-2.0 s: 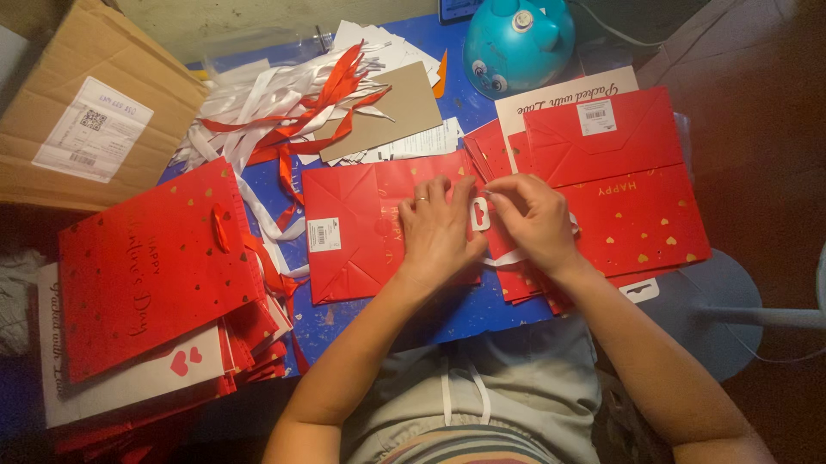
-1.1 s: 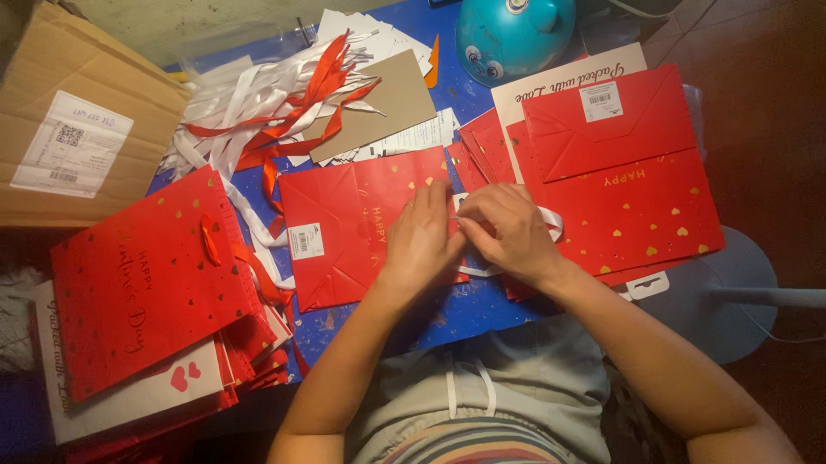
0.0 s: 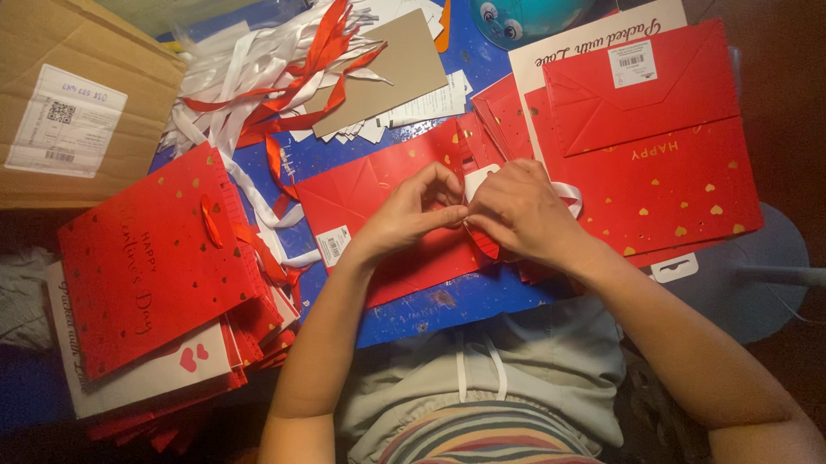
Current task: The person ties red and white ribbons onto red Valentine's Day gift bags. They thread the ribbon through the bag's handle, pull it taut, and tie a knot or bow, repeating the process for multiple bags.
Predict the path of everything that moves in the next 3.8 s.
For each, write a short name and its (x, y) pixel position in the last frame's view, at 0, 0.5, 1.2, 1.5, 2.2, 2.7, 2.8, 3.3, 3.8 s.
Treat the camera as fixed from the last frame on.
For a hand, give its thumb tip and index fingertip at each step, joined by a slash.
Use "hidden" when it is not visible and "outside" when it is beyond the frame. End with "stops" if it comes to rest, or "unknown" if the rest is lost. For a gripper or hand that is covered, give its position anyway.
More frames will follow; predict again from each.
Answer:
white satin ribbon: (568, 196) (561, 207) (449, 211) (456, 219) (436, 180) (412, 147) (420, 141) (430, 150) (416, 159)
left hand: (462, 217)/(458, 196) (461, 231)/(454, 217) (438, 196)/(435, 201) (450, 219)/(447, 213) (453, 210)/(453, 188) (422, 156)/(422, 150) (440, 179)/(439, 169) (453, 192)/(447, 191) (403, 152)/(409, 152)

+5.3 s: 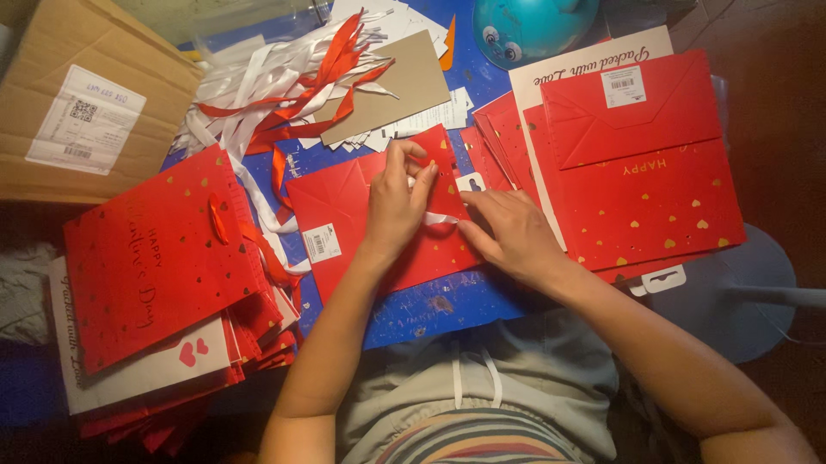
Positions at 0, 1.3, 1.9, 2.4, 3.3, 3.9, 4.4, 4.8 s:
red Valentine's gift bag: (385, 215) (384, 231) (388, 237) (387, 239) (382, 242) (387, 240) stops
white satin ribbon: (429, 213) (389, 228) (442, 218) (433, 258) (461, 223) (434, 266) stops
left hand: (432, 166)/(419, 156) (439, 176)/(432, 168) (465, 224)/(454, 193) (447, 216)/(441, 203) (447, 224)/(441, 216) (454, 220)/(448, 212) stops
right hand: (463, 228)/(463, 197) (462, 242)/(453, 222) (469, 224)/(464, 191) (476, 213)/(468, 190) (491, 210)/(500, 201) (465, 227)/(472, 219) stops

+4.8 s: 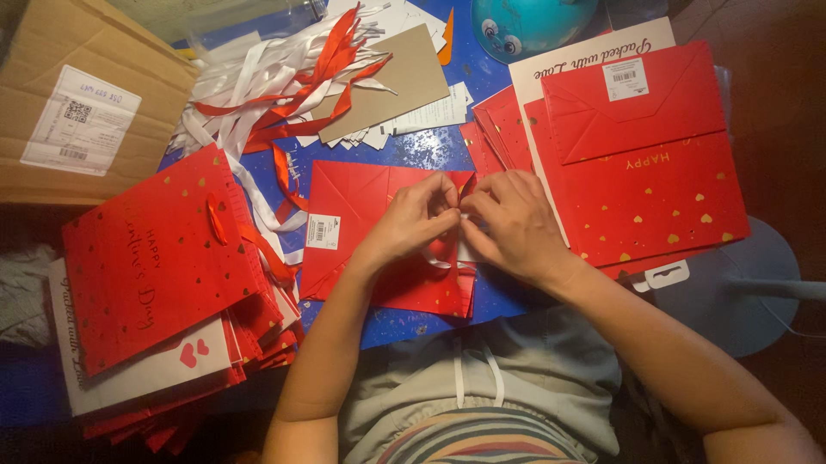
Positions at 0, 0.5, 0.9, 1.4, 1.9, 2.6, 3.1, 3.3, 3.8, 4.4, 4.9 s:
red Valentine's gift bag: (388, 237) (386, 237) (386, 236) (389, 233) (401, 224) (393, 215) (466, 249) (449, 225) (434, 193) (427, 210) (396, 221)
white satin ribbon: (438, 259) (439, 252) (444, 240) (452, 233) (454, 231) (425, 217) (613, 253) (608, 175) (521, 100) (483, 122) (456, 139)
red satin ribbon: (281, 170) (281, 170) (281, 170) (281, 170) (281, 170) (281, 170) (281, 170) (281, 170) (280, 173) (365, 185) (436, 206)
left hand: (455, 216)/(450, 207) (452, 211)/(446, 203) (449, 210)/(443, 202) (446, 205)/(441, 197) (439, 199)/(425, 184) (398, 183)/(378, 178) (356, 239)/(346, 230) (306, 249)/(304, 229) (327, 205)/(332, 179) (394, 187)/(383, 185) (488, 195)/(489, 190)
right hand: (465, 225)/(472, 210) (466, 219)/(472, 202) (475, 206)/(483, 194) (483, 196)/(487, 189) (491, 219)/(463, 185) (492, 205)/(473, 192) (545, 205)/(569, 201) (550, 193)/(568, 187) (521, 179)/(534, 126) (493, 198)/(502, 138) (516, 172)/(504, 156)

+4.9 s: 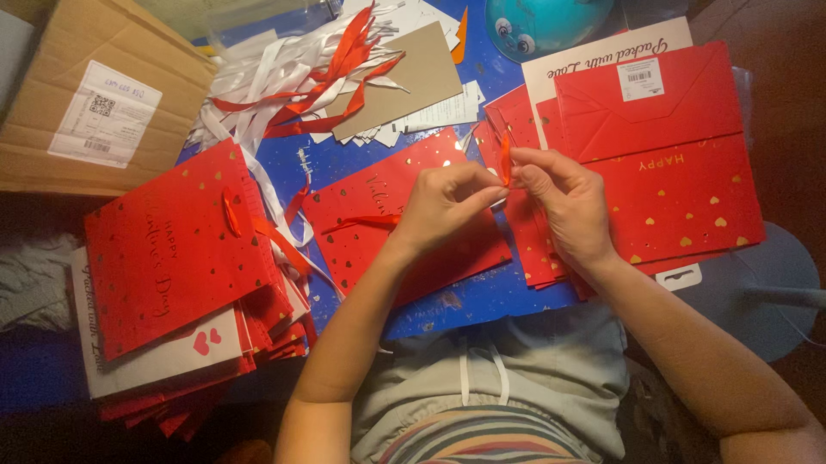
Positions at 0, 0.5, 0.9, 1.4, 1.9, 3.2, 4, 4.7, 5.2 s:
red Valentine's gift bag: (405, 219) (405, 219) (405, 219) (405, 219) (400, 214) (346, 131) (352, 117) (353, 127) (351, 124)
white satin ribbon: (467, 137) (467, 137) (467, 137) (467, 137) (467, 137) (403, 50) (420, 51) (430, 43) hidden
red satin ribbon: (445, 204) (457, 205) (484, 196) (528, 204) (573, 194) (500, 164) (469, 191) (479, 202) (410, 139)
left hand: (497, 193)/(499, 189) (506, 198)/(508, 189) (507, 197)/(509, 189) (510, 219)/(516, 207) (510, 220)/(477, 153) (401, 129)/(385, 97) (399, 119)/(399, 126) (410, 141)/(409, 143) (410, 139)/(409, 128)
right hand: (526, 172)/(515, 155) (543, 159)/(528, 147) (559, 153)/(529, 142) (627, 123)/(602, 114) (620, 134)/(616, 133) (418, 97)/(412, 93) (414, 142)/(415, 133) (424, 137)/(428, 143) (416, 125)/(420, 114)

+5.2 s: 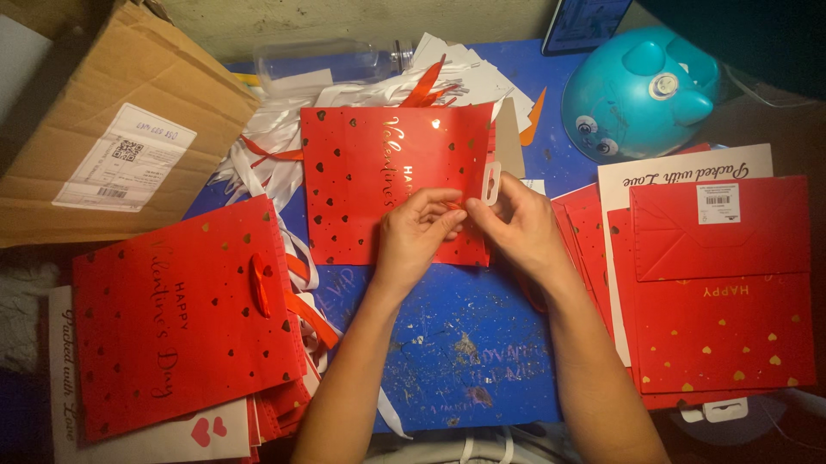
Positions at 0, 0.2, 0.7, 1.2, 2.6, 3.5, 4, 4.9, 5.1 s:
red satin ribbon: (457, 209) (461, 212) (427, 200) (425, 192) (465, 197) (422, 227) (389, 229) (430, 198) (452, 195)
left hand: (460, 212)/(458, 198) (460, 212)/(463, 205) (387, 181)/(391, 169) (464, 207)/(443, 202) (462, 220)/(455, 210) (406, 217)/(412, 196) (370, 201)/(378, 186) (429, 207)/(414, 164) (454, 198)/(452, 179)
right hand: (471, 202)/(475, 187) (474, 199)/(476, 183) (484, 193)/(489, 167) (479, 194)/(484, 179) (481, 186)/(482, 180) (480, 189)/(482, 173) (487, 190)/(500, 156) (471, 189)/(471, 182) (467, 193)/(467, 182)

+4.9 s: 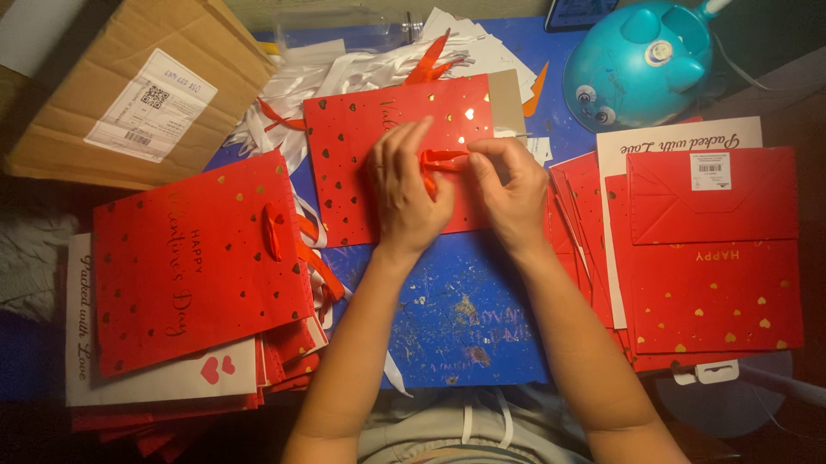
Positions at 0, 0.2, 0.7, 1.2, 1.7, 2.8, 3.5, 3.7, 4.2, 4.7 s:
red Valentine's gift bag: (403, 160) (401, 160) (402, 160) (409, 176) (408, 176) (400, 182) stops
red satin ribbon: (436, 161) (457, 158) (454, 172) (457, 191) (456, 188) (449, 177) stops
left hand: (435, 169)/(422, 121) (459, 161)/(458, 140) (448, 153)/(437, 154) (458, 166)/(445, 173) (466, 168)/(453, 176) (472, 157)/(463, 158) (459, 155)/(460, 146) stops
right hand: (475, 155)/(476, 148) (471, 159)/(472, 148) (495, 146)/(514, 106) (484, 149)/(494, 121) (536, 124)/(530, 131) (487, 151)/(492, 137) (474, 151)/(482, 148) (485, 150)/(481, 145) (502, 142)/(501, 152) (515, 135)/(508, 145)

